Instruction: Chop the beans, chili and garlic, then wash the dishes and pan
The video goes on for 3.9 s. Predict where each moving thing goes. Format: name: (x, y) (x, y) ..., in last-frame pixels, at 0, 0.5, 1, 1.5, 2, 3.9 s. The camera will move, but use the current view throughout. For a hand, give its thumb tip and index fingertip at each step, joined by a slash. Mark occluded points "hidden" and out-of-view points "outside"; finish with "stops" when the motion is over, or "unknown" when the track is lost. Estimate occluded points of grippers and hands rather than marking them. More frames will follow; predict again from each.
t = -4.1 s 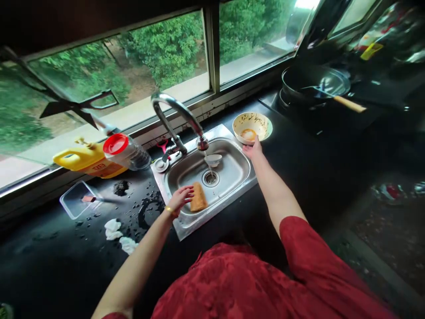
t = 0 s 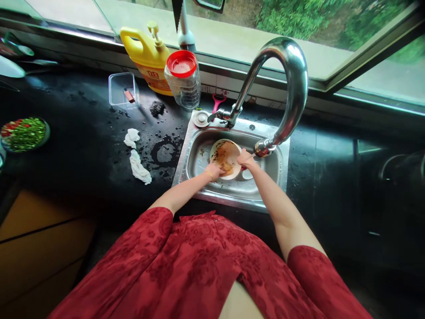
large white bowl: (226, 159) (224, 156) (229, 172) (227, 173) (230, 162) (240, 159)
orange dishcloth: (224, 163) (226, 169) (228, 158) (221, 174) (221, 179) (232, 152)
left hand: (222, 172)/(228, 171) (224, 171)/(231, 165) (225, 167)/(227, 169) (217, 170)/(223, 170) (215, 179)/(221, 177) (227, 155)/(235, 154)
right hand: (237, 157)/(240, 155) (233, 166)/(241, 161) (237, 163)/(238, 159) (240, 165)/(237, 159) (242, 166)/(237, 152) (259, 161)/(257, 146)

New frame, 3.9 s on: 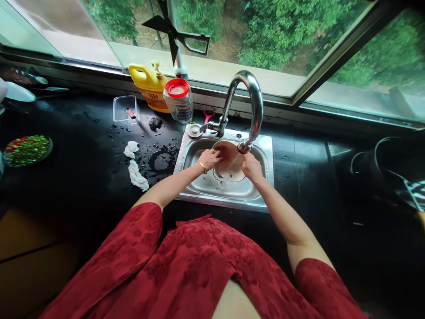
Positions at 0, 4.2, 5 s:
large white bowl: (230, 161) (219, 170) (222, 168)
orange dishcloth: (223, 156) (230, 169) (227, 170)
left hand: (219, 159)/(226, 158) (210, 162)/(206, 157) (214, 161)/(208, 156)
right hand: (246, 161)/(243, 149) (230, 174)/(226, 172) (228, 173)/(225, 171)

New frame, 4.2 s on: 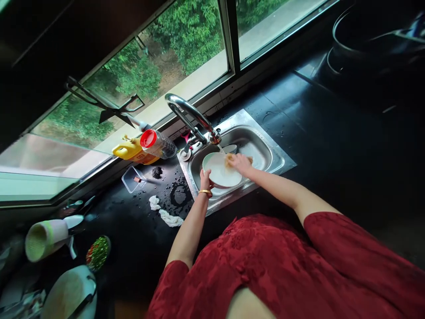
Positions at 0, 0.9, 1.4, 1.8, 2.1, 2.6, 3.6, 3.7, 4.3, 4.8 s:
large white bowl: (221, 169) (222, 166) (220, 163) (217, 167) (225, 168) (220, 162) (226, 158) (227, 157) (222, 153) (225, 152)
orange dishcloth: (229, 161) (228, 164) (210, 174) (236, 150) (252, 164) (234, 153) (219, 145) (237, 140) (235, 141) (221, 136)
left hand: (208, 169)/(205, 168) (209, 166)/(205, 165) (203, 166)/(207, 166) (204, 171)/(205, 168) (210, 170)/(212, 168) (242, 166)/(241, 158) (216, 148)/(220, 143) (211, 143)/(221, 141) (204, 144)/(217, 136) (219, 146)/(219, 144)
right hand: (232, 165)/(229, 165) (230, 165)/(227, 165) (215, 176)/(208, 174) (233, 151)/(232, 148) (240, 165)/(237, 162) (228, 154)/(231, 152) (218, 147)/(214, 141) (214, 141)/(211, 136) (212, 146)/(208, 140) (227, 139)/(221, 134)

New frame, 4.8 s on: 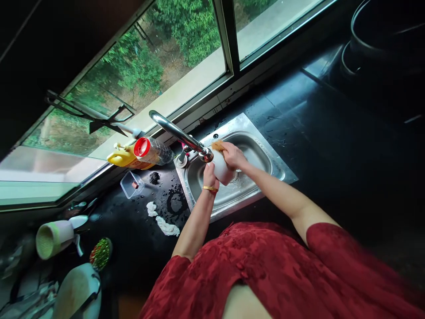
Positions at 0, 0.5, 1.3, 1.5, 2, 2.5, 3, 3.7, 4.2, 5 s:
large white bowl: (221, 166) (209, 168) (218, 175) (220, 167) (226, 172) (221, 172) (209, 170) (223, 163) (220, 173) (210, 171)
orange dishcloth: (218, 146) (227, 159) (224, 153) (224, 151) (222, 147) (227, 149) (216, 157) (216, 151) (216, 147) (230, 163)
left hand: (214, 160)/(214, 156) (195, 166)/(200, 160) (203, 173)/(206, 166) (203, 169)/(204, 161) (220, 170)/(223, 167) (209, 171)/(211, 166) (204, 162)/(210, 158) (208, 157)/(215, 154) (209, 168)/(213, 163) (190, 171)/(196, 164)
right hand: (224, 150)/(218, 143) (229, 169)/(228, 159) unknown

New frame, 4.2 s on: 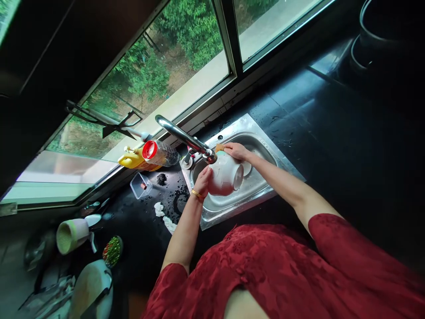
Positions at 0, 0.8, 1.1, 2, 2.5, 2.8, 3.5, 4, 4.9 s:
large white bowl: (224, 174) (214, 172) (215, 175) (218, 175) (222, 170) (229, 167) (222, 167) (225, 169) (225, 172)
orange dishcloth: (220, 148) (234, 164) (207, 162) (232, 157) (241, 164) (236, 152) (224, 156) (245, 158) (233, 151)
left hand: (213, 169)/(217, 164) (195, 172)/(200, 165) (198, 171)/(204, 164) (199, 171)/(204, 165) (205, 163)/(212, 158) (219, 154)/(225, 151) (215, 157)/(219, 153) (206, 167)/(211, 163) (208, 170)/(211, 168)
right hand: (225, 149)/(221, 149) (234, 174)/(232, 165) (213, 167)/(207, 161) (232, 167)/(227, 164) (245, 170)/(237, 164) (241, 162)/(231, 155) (219, 168)/(215, 161) (247, 166)/(243, 158) (231, 150)/(225, 149)

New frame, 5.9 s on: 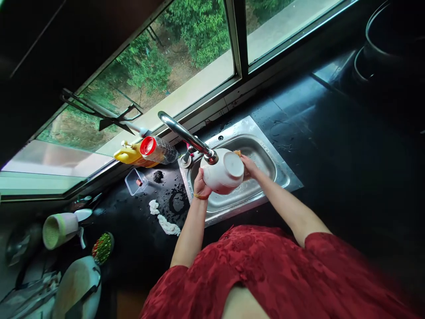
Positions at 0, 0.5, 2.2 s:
orange dishcloth: (238, 155) (222, 151) (254, 161)
right hand: (239, 155)/(235, 154) (223, 158)/(216, 152) (232, 149)/(226, 155)

